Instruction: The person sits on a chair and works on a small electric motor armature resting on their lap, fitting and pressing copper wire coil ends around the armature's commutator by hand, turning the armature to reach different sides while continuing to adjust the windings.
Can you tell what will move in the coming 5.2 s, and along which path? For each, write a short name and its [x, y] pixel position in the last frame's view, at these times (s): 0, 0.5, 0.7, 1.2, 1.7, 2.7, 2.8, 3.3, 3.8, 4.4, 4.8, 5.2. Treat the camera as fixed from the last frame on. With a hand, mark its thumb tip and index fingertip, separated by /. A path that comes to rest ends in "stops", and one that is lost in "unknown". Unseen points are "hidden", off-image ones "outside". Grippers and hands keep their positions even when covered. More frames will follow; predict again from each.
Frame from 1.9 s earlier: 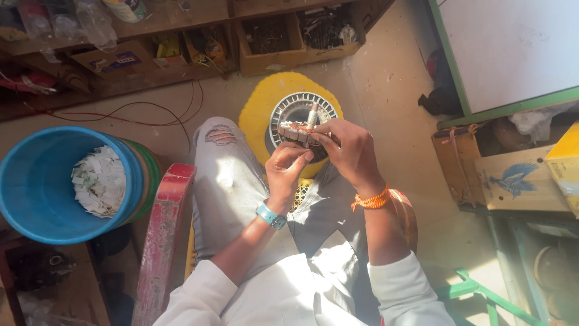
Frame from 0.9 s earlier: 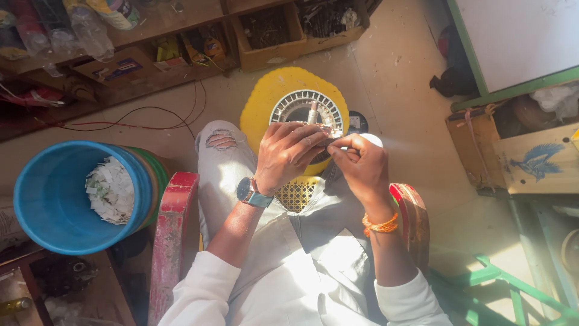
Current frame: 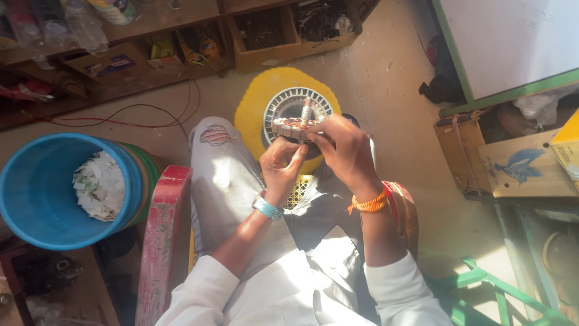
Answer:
left hand: [305, 148]/[301, 151] [308, 143]/[304, 144] [305, 143]/[300, 142] [310, 146]/[314, 126] [306, 155]/[321, 146] [308, 145]/[304, 145] [308, 141]/[305, 140] [317, 145]/[320, 127] [315, 150]/[318, 133] [310, 151]/[307, 147] [308, 141]/[305, 145] [305, 143]/[299, 141]
right hand: [314, 135]/[314, 130] [314, 117]/[311, 115] [318, 113]/[317, 112] [326, 136]/[331, 135] [318, 158]/[319, 156] [310, 117]/[312, 112] [312, 115]/[315, 111] [328, 131]/[331, 130] [322, 150]/[326, 145] [322, 159]/[326, 155] [310, 118]/[312, 114] [321, 118]/[324, 116]

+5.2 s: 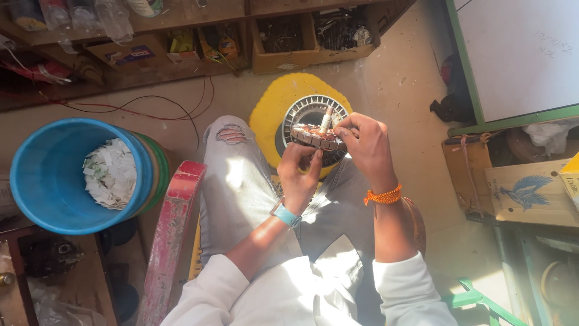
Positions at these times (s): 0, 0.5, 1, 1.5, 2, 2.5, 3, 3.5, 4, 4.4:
left hand: [320, 151]/[314, 149] [330, 157]/[335, 139] [321, 164]/[331, 160] [316, 154]/[311, 154] [325, 155]/[324, 142] [326, 154]/[333, 137] [326, 168]/[327, 161] [326, 161]/[323, 159] [323, 147]/[318, 149] [338, 153]/[336, 134]
right hand: [338, 128]/[341, 126] [340, 152]/[343, 151] [326, 175]/[325, 172] [331, 140]/[333, 135] [343, 129]/[342, 125] [338, 160]/[341, 156] [336, 178]/[336, 175] [345, 167]/[347, 162] [333, 126]/[331, 122] [349, 133]/[351, 131]

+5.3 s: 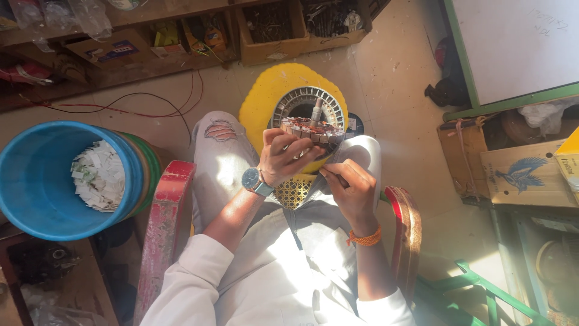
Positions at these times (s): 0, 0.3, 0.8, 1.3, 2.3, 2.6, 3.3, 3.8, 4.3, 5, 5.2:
left hand: [317, 154]/[320, 151] [317, 163]/[321, 154] [311, 143]/[309, 147] [318, 148]/[313, 138] [317, 155]/[315, 150] [313, 141]/[310, 145] [323, 142]/[327, 125] [316, 146]/[326, 134] [321, 150]/[319, 146] [315, 140]/[311, 142] [313, 141]/[309, 139]
right hand: [322, 168]/[327, 167] [323, 172]/[325, 167] [323, 117]/[320, 111] [340, 122]/[342, 121] [328, 162]/[329, 159] [326, 122]/[327, 118] [343, 129]/[343, 129] [323, 151]/[328, 153] [330, 151]/[331, 147] [324, 115]/[325, 111] [332, 119]/[333, 115]

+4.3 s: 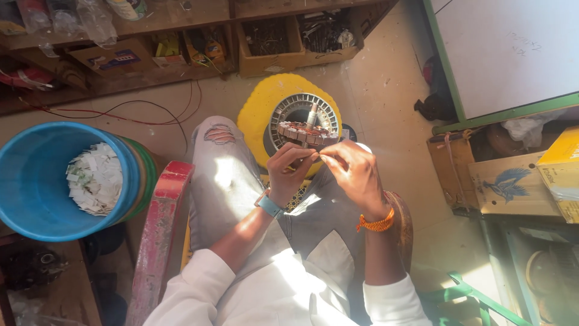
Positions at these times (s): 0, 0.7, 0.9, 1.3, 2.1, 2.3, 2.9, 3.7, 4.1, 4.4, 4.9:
left hand: [316, 157]/[314, 152] [310, 147]/[306, 149] [308, 147]/[305, 146] [321, 151]/[324, 135] [309, 162]/[314, 157] [309, 156]/[305, 153] [310, 144]/[305, 145] [304, 147]/[301, 146] [311, 156]/[314, 135] [297, 151]/[316, 138] [305, 158]/[301, 154]
right hand: [325, 157]/[325, 153] [319, 123]/[320, 119] [327, 127]/[327, 124] [334, 151]/[334, 149] [326, 175]/[330, 176] [329, 158]/[332, 160] [328, 122]/[330, 123] [325, 157]/[329, 158] [311, 168]/[312, 168] [299, 176]/[301, 174] [315, 168]/[313, 164]

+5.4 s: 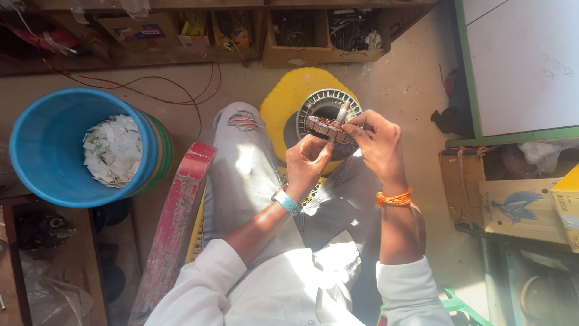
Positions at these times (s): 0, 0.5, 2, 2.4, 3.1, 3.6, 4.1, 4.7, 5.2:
motor armature with copper windings: [331, 130] [333, 131] [338, 128] [341, 136] stops
left hand: [331, 146]/[328, 148] [334, 146]/[331, 149] [335, 126]/[351, 73] [331, 130]/[353, 89] [327, 133]/[345, 107] [326, 148]/[341, 125] [326, 146]/[340, 125] [332, 146]/[342, 127] [335, 149]/[343, 111]
right hand: [348, 126]/[352, 126] [352, 127]/[356, 126] [335, 127]/[342, 130] [330, 150]/[334, 153] [328, 155]/[327, 152] [334, 165]/[334, 165] [365, 161]/[365, 157] [366, 150]/[367, 145] [355, 98]/[356, 95]

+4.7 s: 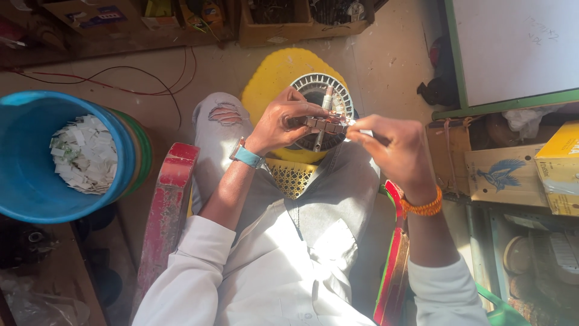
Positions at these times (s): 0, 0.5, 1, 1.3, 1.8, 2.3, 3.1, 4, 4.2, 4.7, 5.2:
motor armature with copper windings: [322, 121] [326, 123] [327, 121] [324, 122] [323, 118] [314, 116] stops
left hand: [318, 133]/[328, 111] [321, 136]/[327, 94] [321, 111]/[326, 49] [317, 119]/[338, 68] [314, 111]/[326, 93] [297, 123]/[308, 104] [310, 127]/[316, 109] [311, 121]/[302, 75] [317, 111]/[301, 52] [309, 115]/[334, 78] [324, 130]/[330, 107]
right hand: [354, 136]/[355, 131] [339, 79]/[340, 76] [344, 89]/[346, 87] [303, 138]/[307, 137] [299, 149]/[301, 151] [301, 149]/[300, 145] [339, 138]/[339, 133] [322, 93]/[321, 88] [314, 97]/[324, 95] [309, 137]/[312, 140] [335, 149]/[336, 147]

